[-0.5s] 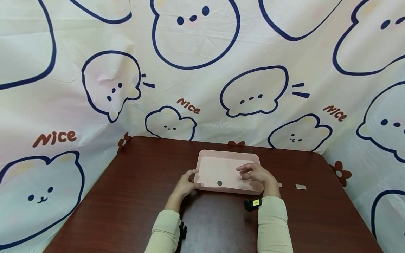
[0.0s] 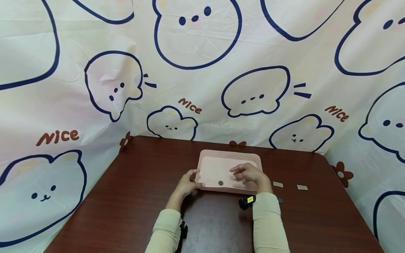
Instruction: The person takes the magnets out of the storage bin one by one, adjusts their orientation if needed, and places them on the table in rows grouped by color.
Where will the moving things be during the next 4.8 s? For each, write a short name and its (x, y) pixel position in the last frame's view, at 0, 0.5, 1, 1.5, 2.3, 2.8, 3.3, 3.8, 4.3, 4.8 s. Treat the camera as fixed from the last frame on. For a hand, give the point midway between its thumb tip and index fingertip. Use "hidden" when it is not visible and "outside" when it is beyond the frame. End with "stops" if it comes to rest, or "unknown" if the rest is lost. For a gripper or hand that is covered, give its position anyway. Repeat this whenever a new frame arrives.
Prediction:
dark gray round magnet: (220, 183) (220, 183) (220, 183) (221, 183) (222, 180) (222, 180) (223, 178) (225, 175) (229, 173) (230, 173)
right hand: (229, 174) (221, 177) (219, 183) (219, 184) (220, 182) (219, 182) (219, 180) (222, 177) (226, 173) (227, 173)

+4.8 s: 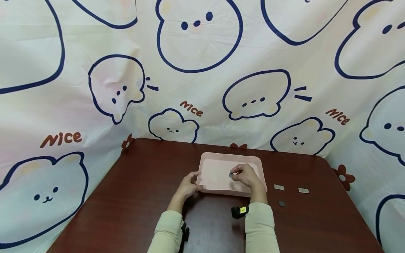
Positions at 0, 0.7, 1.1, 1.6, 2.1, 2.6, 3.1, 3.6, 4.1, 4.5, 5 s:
dark gray round magnet: (231, 175) (239, 179) (244, 180) (249, 182) (255, 183) (262, 186) (272, 188) (286, 192) (297, 196) (306, 201) (309, 205)
right hand: (228, 176) (236, 179) (241, 181) (246, 182) (252, 184) (259, 186) (269, 190) (283, 193) (293, 197) (302, 201) (304, 204)

